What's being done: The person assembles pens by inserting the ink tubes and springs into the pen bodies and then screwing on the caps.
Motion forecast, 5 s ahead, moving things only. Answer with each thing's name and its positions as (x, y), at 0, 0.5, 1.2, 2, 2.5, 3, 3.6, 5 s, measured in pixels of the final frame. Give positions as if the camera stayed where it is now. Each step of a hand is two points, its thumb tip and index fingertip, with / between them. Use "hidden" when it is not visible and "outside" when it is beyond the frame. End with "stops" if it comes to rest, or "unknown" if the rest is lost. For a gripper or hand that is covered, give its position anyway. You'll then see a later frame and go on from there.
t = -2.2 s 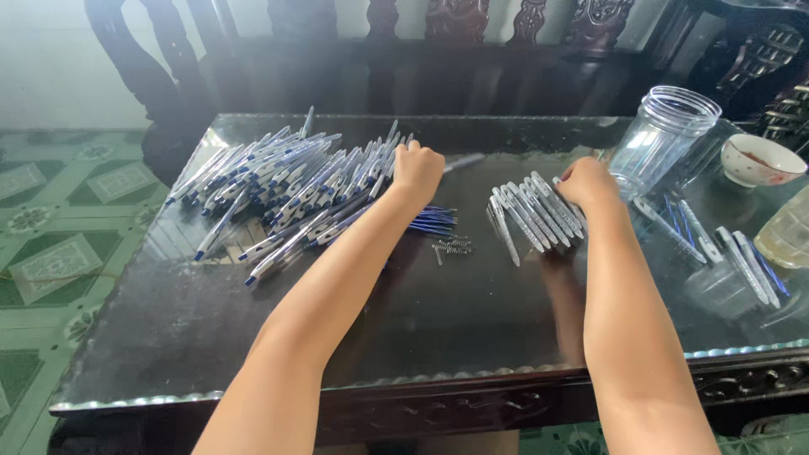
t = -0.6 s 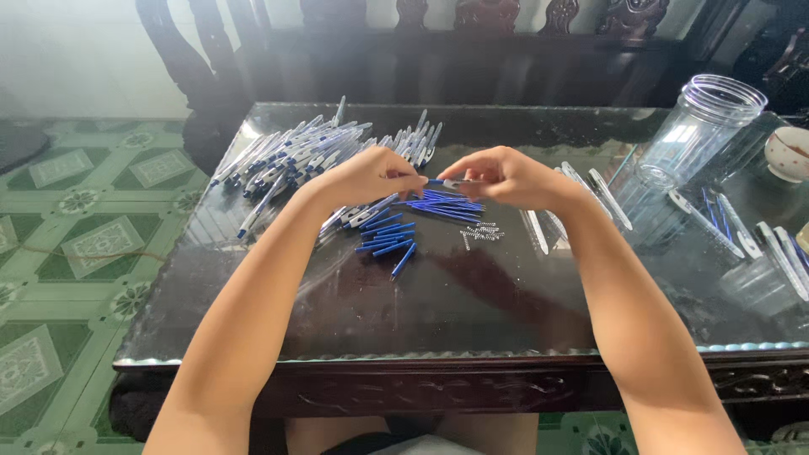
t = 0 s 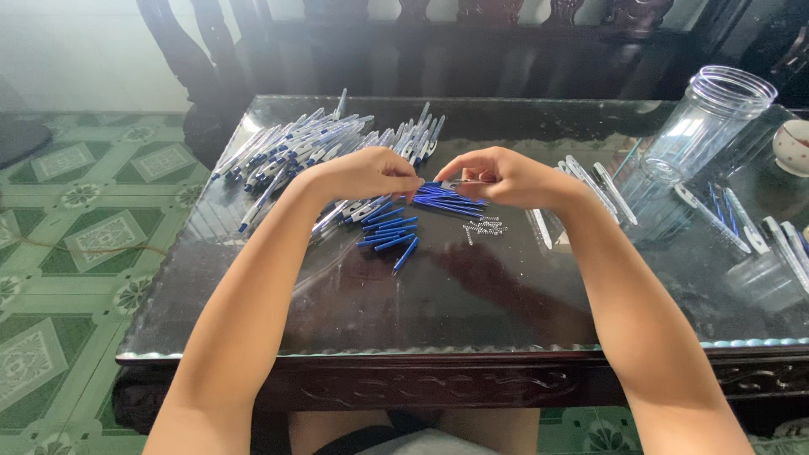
clear pen body with white clip: (473, 183) (465, 184) (505, 183) (515, 201) (608, 186) (592, 225) hidden hidden
short blue plastic tube: (430, 185) (411, 196) (387, 211) hidden hidden hidden hidden hidden
thin blue ink tube: hidden hidden (465, 182) (440, 179) (451, 172) (451, 172) (451, 172) hidden
left hand: (420, 186)/(413, 203) (425, 188)/(418, 200) (374, 216)/(380, 205) (416, 185)/(411, 173) unknown
right hand: (455, 193)/(436, 183) (453, 194)/(434, 183) (494, 184)/(477, 180) (508, 209)/(496, 206) (607, 179)/(591, 178) (581, 215)/(579, 209) (546, 159)/(555, 136) (445, 186)/(438, 185)

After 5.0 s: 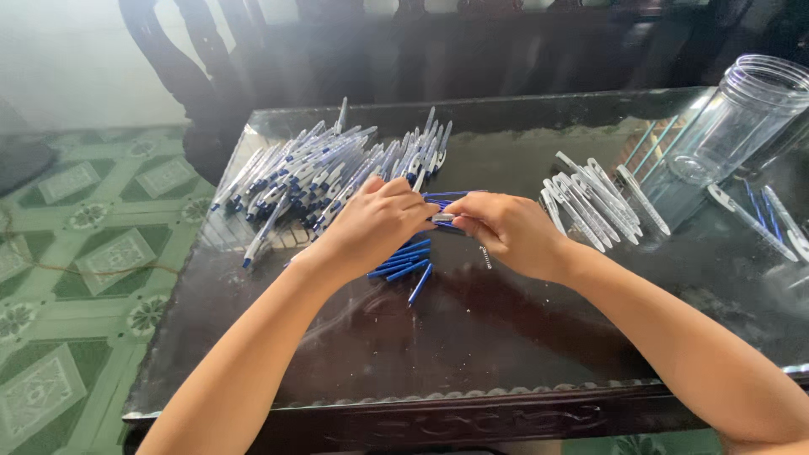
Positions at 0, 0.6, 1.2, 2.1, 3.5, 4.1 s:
clear pen body with white clip: (450, 219) (441, 219) (509, 199) (554, 212) (615, 164) hidden
clear pen body with white clip: hidden hidden hidden hidden (391, 200) (481, 197)
left hand: (437, 224)/(421, 221) (420, 225)/(398, 245) (425, 256)/(405, 226) (440, 204)/(439, 199) (365, 216)/(344, 206) (460, 209)/(447, 193)
right hand: (455, 220)/(447, 217) (465, 233)/(435, 219) (509, 211)/(495, 200) (553, 225)/(538, 218) (591, 151)/(603, 150) (480, 208)/(485, 213)

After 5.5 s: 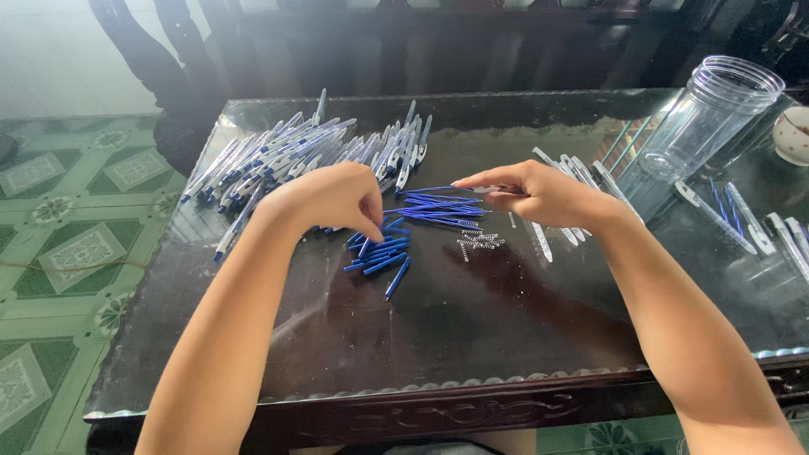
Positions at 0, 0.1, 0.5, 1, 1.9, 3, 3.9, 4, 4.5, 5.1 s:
clear pen body with white clip: (503, 190) (504, 191) (485, 205) (498, 199) (559, 174) (606, 157) hidden hidden hidden hidden
clear pen body with white clip: hidden hidden hidden hidden hidden (403, 128) (452, 183) (461, 192) (501, 176) (493, 195)
thin blue ink tube: (450, 188) (451, 189) (455, 201) (461, 199) (434, 196) hidden hidden hidden hidden hidden
thin blue ink tube: hidden hidden hidden hidden hidden hidden hidden hidden (465, 171) (461, 191)
left hand: (383, 243)/(382, 229) (396, 255)/(385, 229) (451, 196)/(452, 198) (443, 201)/(447, 205) (408, 181)/(397, 172) (376, 147)/(370, 148) (446, 185)/(424, 206) (435, 186)/(412, 210) (379, 225)/(359, 241) (453, 187)/(446, 187)
right hand: (493, 201)/(461, 189) (492, 205)/(461, 190) (477, 219)/(441, 189) (486, 212)/(470, 204) (550, 181)/(547, 176) (589, 146)/(600, 143) (444, 199)/(435, 191) (447, 204)/(434, 183) (492, 184)/(467, 171) (475, 201)/(454, 197)

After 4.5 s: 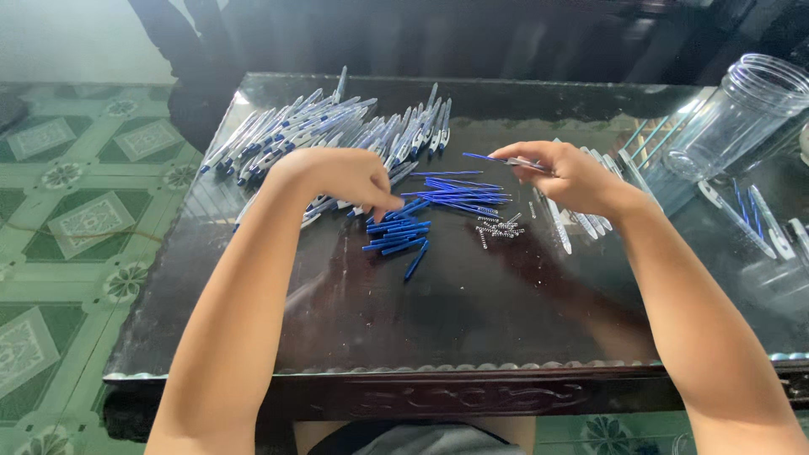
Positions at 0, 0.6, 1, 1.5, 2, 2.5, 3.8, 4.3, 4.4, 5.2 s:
clear pen body with white clip: (528, 164) (519, 183) (549, 184) (571, 169) (625, 165) hidden hidden hidden hidden hidden
clear pen body with white clip: hidden hidden hidden hidden hidden hidden (481, 186) (496, 189) (501, 185) (527, 185)
thin blue ink tube: (490, 158) (486, 178) (454, 171) (453, 173) (453, 173) (453, 173) hidden hidden hidden hidden
left hand: (403, 206)/(380, 221) (479, 173)/(471, 172) (427, 168)/(422, 168) (412, 166)/(397, 157) (366, 214)/(347, 192) (369, 178)/(367, 170) (457, 187)/(444, 194) (455, 183)/(444, 189) (451, 180)/(438, 192) (413, 179)/(406, 169)
right hand: (518, 172)/(493, 158) (500, 189)/(478, 183) (535, 193)/(517, 191) (563, 175)/(557, 173) (608, 156)/(622, 158) (570, 134)/(571, 114) (477, 198)/(465, 176) (488, 201)/(468, 188) (490, 191)/(468, 180) (519, 188)/(498, 184)

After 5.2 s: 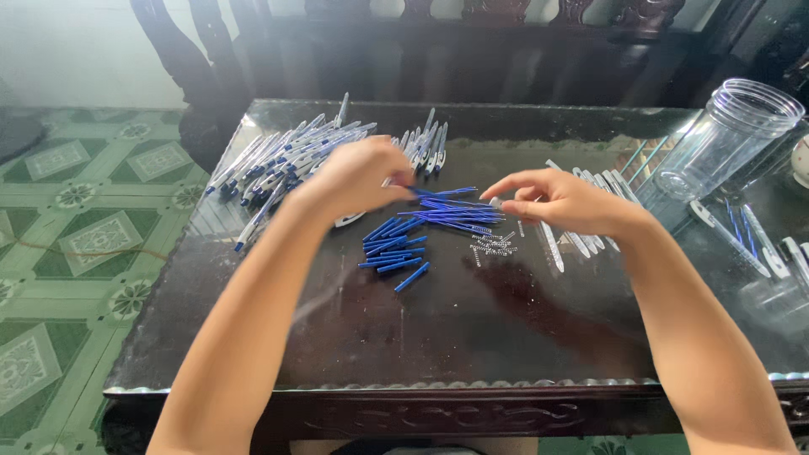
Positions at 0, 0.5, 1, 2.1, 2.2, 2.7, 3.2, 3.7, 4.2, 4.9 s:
clear pen body with white clip: (513, 203) (520, 199) (499, 198) (589, 167) (585, 165) hidden hidden hidden hidden hidden
clear pen body with white clip: hidden hidden hidden hidden hidden hidden (473, 155) (484, 187) (498, 181) (511, 188)
short blue plastic tube: hidden hidden hidden hidden hidden hidden hidden hidden (443, 178) (401, 229)
left hand: (406, 199)/(399, 189) (399, 228)/(386, 207) (463, 208)/(462, 203) (407, 187)/(379, 170) (396, 193)/(377, 171) (378, 189)/(368, 170) (437, 163)/(440, 159) (468, 174)/(440, 190) (424, 174)/(417, 195) (402, 238)/(384, 226)
right hand: (506, 207)/(486, 203) (506, 208)/(500, 202) (489, 211)/(484, 199) (578, 170)/(580, 163) (576, 180)/(571, 163) (567, 171)/(573, 150) (475, 184)/(485, 127) (486, 191)/(475, 183) (504, 190)/(471, 176) (501, 198)/(490, 188)

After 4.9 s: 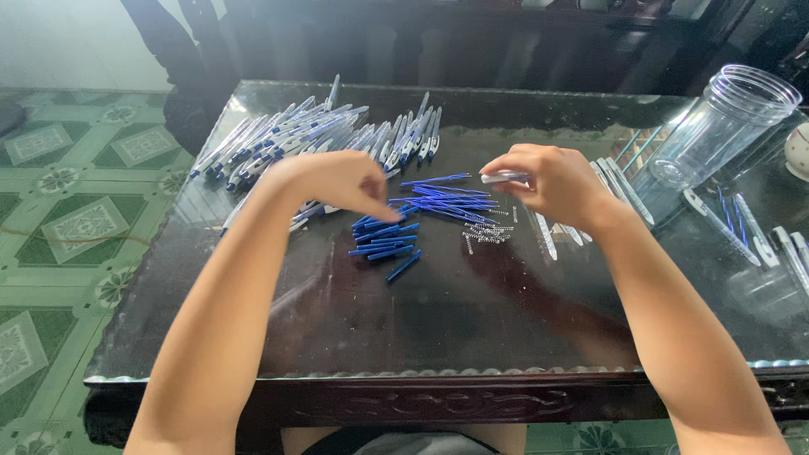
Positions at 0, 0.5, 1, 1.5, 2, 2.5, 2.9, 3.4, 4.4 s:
clear pen body with white clip: (508, 177) (488, 192) (518, 203) (581, 138) (591, 162) hidden hidden hidden hidden
clear pen body with white clip: hidden hidden hidden hidden hidden hidden (463, 172) (479, 176) (504, 172)
thin blue ink tube: hidden (460, 197) (439, 177) (437, 178) (437, 178) (437, 178) hidden hidden hidden
left hand: (395, 227)/(378, 214) (460, 207)/(460, 214) (409, 180)/(409, 176) (369, 182)/(337, 157) (327, 198)/(332, 186) (332, 187)/(336, 187) (429, 159)/(433, 170) (449, 176)/(432, 184) (414, 220)/(386, 198)
right hand: (498, 187)/(487, 176) (492, 200)/(474, 186) (513, 213)/(494, 206) (572, 143)/(573, 145) (578, 148)/(587, 157) (565, 131)/(565, 117) (460, 179)/(455, 180) (467, 184)/(460, 172) (497, 174)/(467, 169)

